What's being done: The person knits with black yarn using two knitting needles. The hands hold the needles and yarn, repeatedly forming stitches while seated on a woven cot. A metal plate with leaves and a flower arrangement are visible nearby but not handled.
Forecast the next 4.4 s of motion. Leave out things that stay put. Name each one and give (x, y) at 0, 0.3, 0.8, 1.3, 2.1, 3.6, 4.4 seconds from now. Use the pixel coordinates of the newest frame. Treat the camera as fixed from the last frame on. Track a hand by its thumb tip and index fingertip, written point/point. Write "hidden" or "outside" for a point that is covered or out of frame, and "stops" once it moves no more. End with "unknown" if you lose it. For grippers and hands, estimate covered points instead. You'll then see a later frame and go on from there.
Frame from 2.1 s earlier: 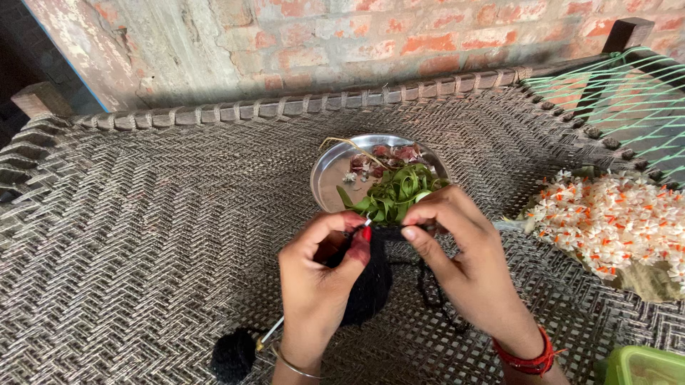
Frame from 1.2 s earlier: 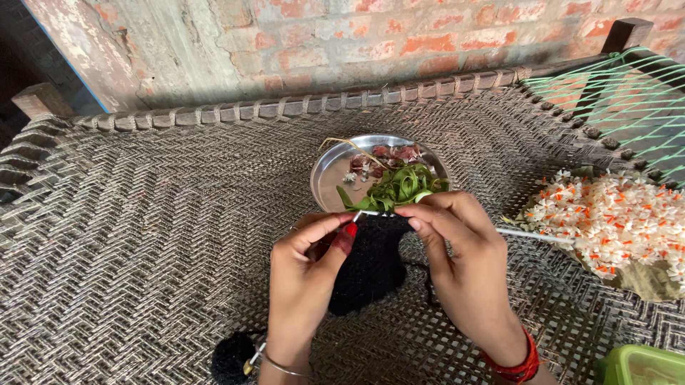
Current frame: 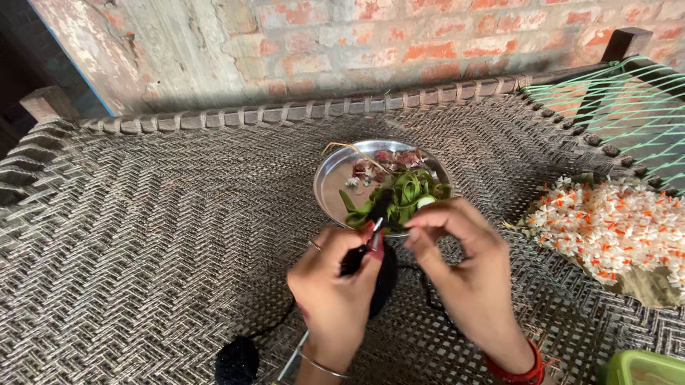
black knitted piece: (381, 262) (334, 223) (401, 302) (382, 266) (385, 260) (355, 209) (389, 292)
silver knitting needle: (326, 308) (308, 298) (347, 289) (334, 281) (332, 288) (325, 301) (343, 293)
silver knitting needle: (383, 201) (294, 196) (436, 236) (446, 243) (475, 227) (348, 192) (451, 225)
left hand: (376, 244)/(362, 238) (358, 236)/(346, 227) (373, 245)/(380, 230) (369, 238)/(364, 218) (371, 238)/(374, 219) (373, 242)/(361, 242) (386, 251)/(391, 233)
right hand: (409, 235)/(408, 221) (387, 243)/(391, 230) (419, 227)/(415, 225) (406, 231)/(412, 225) (418, 220)/(411, 203) (389, 261)/(394, 248) (426, 240)/(426, 235)

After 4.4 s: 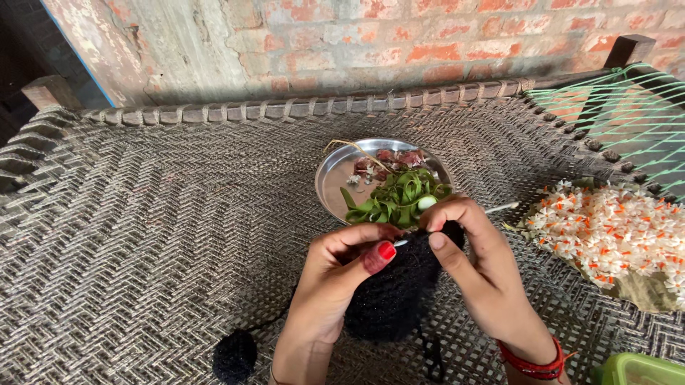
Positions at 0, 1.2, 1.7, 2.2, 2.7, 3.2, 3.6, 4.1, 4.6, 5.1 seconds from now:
black knitted piece: (394, 289) (398, 261) (402, 267) (335, 210) (396, 294) (392, 264) (399, 252) (397, 258) (403, 257) (363, 208)
silver knitting needle: (348, 289) (324, 278) (338, 274) (312, 300) (340, 286) (332, 281) (345, 281) (321, 280) (331, 274) (333, 298)
silver knitting needle: (457, 224) (505, 217) (465, 227) (277, 179) (431, 231) (467, 224) (439, 240) (503, 216) (486, 219) (359, 196)
left hand: (391, 248)/(396, 230) (375, 235)/(379, 214) (390, 241)/(393, 222) (369, 232)/(365, 235) (392, 246)/(389, 230) (379, 236)/(379, 221) (385, 232)/(384, 213) (367, 234)/(371, 216) (384, 237)/(389, 219) (378, 236)/(370, 232)
right hand: (432, 238)/(433, 233) (421, 227)/(409, 213) (411, 235)/(411, 220) (387, 254)/(394, 241) (414, 235)/(409, 227) (419, 228)/(422, 217) (409, 230)/(404, 220) (426, 222)/(418, 214) (420, 229)/(416, 219) (406, 238)/(411, 228)

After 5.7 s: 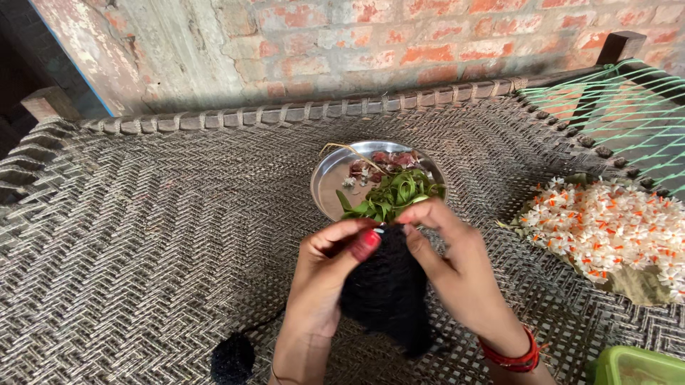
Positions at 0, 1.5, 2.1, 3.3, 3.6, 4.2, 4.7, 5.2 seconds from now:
black knitted piece: (386, 287) (389, 261) (382, 270) (383, 272) (386, 265) (395, 249) (391, 259) (390, 263)
silver knitting needle: (334, 287) (315, 275) (321, 282) (322, 288) (311, 279) (315, 279) (315, 280) (333, 275)
silver knitting needle: (423, 227) (478, 219) (437, 224) (446, 233) (454, 237) (451, 239) (488, 215) (449, 227)
left hand: (374, 241)/(373, 226) (356, 238)/(360, 218) (370, 245)/(370, 223) (363, 240)/(370, 226) (360, 237)/(360, 221) (371, 234)/(373, 222) (363, 235)/(367, 217) (375, 238)/(379, 221)
right hand: (406, 234)/(402, 225) (411, 226)/(403, 219) (399, 235)/(395, 223) (407, 233)/(406, 225) (398, 231)/(399, 220) (404, 224)/(398, 208) (409, 228)/(396, 219) (400, 233)/(396, 218)

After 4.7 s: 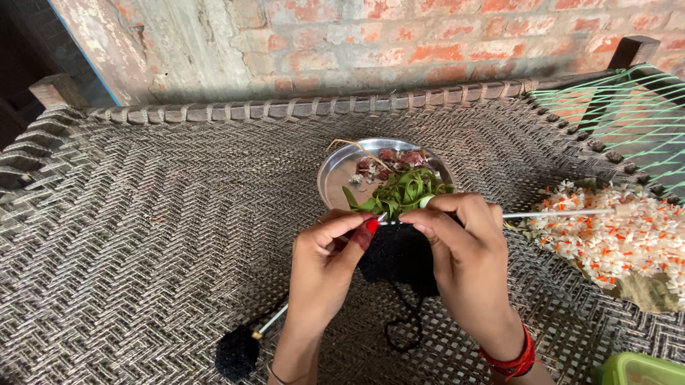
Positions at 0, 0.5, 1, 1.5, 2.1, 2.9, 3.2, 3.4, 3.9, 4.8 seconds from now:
black knitted piece: (399, 257) (398, 261) (337, 209) (392, 281) (384, 254) (393, 252) (396, 261) (401, 267) (317, 223) (400, 271)
silver knitting needle: (321, 275) (340, 271) (321, 291) (348, 279) (327, 275) (320, 273) (315, 272) (335, 282) (320, 300) (339, 281)
silver knitting needle: (500, 216) (458, 227) (306, 193) (429, 229) (434, 248) (489, 217) (478, 222) (452, 225) (286, 214) (465, 225)
left hand: (370, 232)/(376, 214) (383, 236)/(387, 218) (367, 229)/(362, 226) (369, 231)/(375, 218) (364, 226)/(360, 190) (358, 236)/(363, 215) (366, 232)/(369, 215) (384, 243)/(389, 223) (364, 230)/(351, 222) (386, 238)/(392, 234)
right hand: (419, 226)/(406, 216) (409, 231)/(405, 216) (382, 253)/(388, 241) (412, 229)/(413, 224) (403, 228)/(405, 223) (418, 223)/(406, 212) (410, 230)/(403, 221) (407, 233)/(403, 219) (386, 252)/(389, 240) (415, 230)/(418, 225)

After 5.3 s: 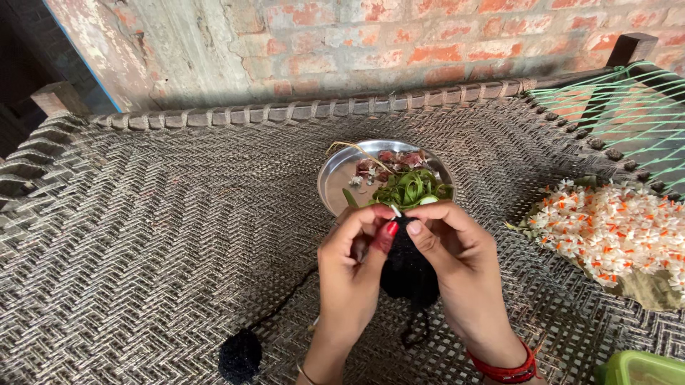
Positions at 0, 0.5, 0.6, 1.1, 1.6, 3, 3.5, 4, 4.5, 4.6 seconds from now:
black knitted piece: (408, 265) (406, 251) (408, 250) (408, 271) (410, 271) (404, 250) (412, 256) (415, 256) (419, 250) (419, 248)
silver knitting needle: (353, 272) (332, 281) (330, 280) (329, 281) (341, 293) (335, 280) (340, 279) (349, 284) (367, 277) (388, 276)
silver knitting needle: (449, 244) (486, 229) (500, 224) (485, 226) (436, 226) (464, 237) (473, 241) (477, 244) (475, 248) (472, 248)
left hand: (393, 225)/(393, 212) (379, 232)/(387, 214) (374, 237)/(383, 216) (381, 240)/(391, 220) (389, 241)/(382, 233) (371, 233)/(366, 217) (376, 230)/(374, 213) (375, 231)/(367, 213) (378, 239)/(372, 220) (379, 237)/(374, 218)
right hand: (412, 226)/(406, 218) (424, 223)/(414, 209) (427, 225)/(414, 211) (414, 237)/(403, 223) (422, 227)/(424, 214) (412, 230)/(420, 220) (419, 234)/(422, 223) (423, 235)/(423, 224) (428, 241)/(421, 224) (429, 241)/(420, 223)

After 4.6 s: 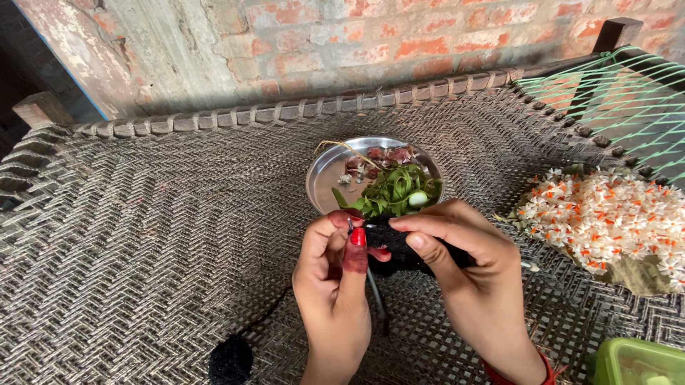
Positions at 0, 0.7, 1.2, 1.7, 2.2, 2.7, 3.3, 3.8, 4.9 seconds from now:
black knitted piece: (400, 248) (408, 264) (409, 257) (402, 264) (402, 269) (374, 212) (393, 291) (380, 262) (387, 256)
silver knitting needle: (370, 278) (336, 288) (325, 286) (307, 276) (310, 277) (309, 300) (330, 291) (316, 286) (296, 274)
silver knitting needle: (452, 246) (470, 237) (473, 240) (468, 229) (470, 229) (372, 193) (421, 233) (427, 245) (477, 218)
left hand: (360, 239)/(355, 220) (367, 243)/(365, 229) (364, 243)/(373, 220) (356, 238)/(359, 218) (362, 236)/(367, 215) (363, 234)/(355, 232) (370, 246)/(375, 231) (350, 234)/(346, 216) (349, 241)/(355, 221)
right hand: (409, 241)/(400, 224) (416, 241)/(404, 229) (425, 233)/(406, 209) (417, 234)/(400, 216) (407, 234)/(399, 222) (412, 227)/(403, 216) (399, 230)/(390, 227) (394, 230)/(394, 223) (409, 240)/(380, 223)

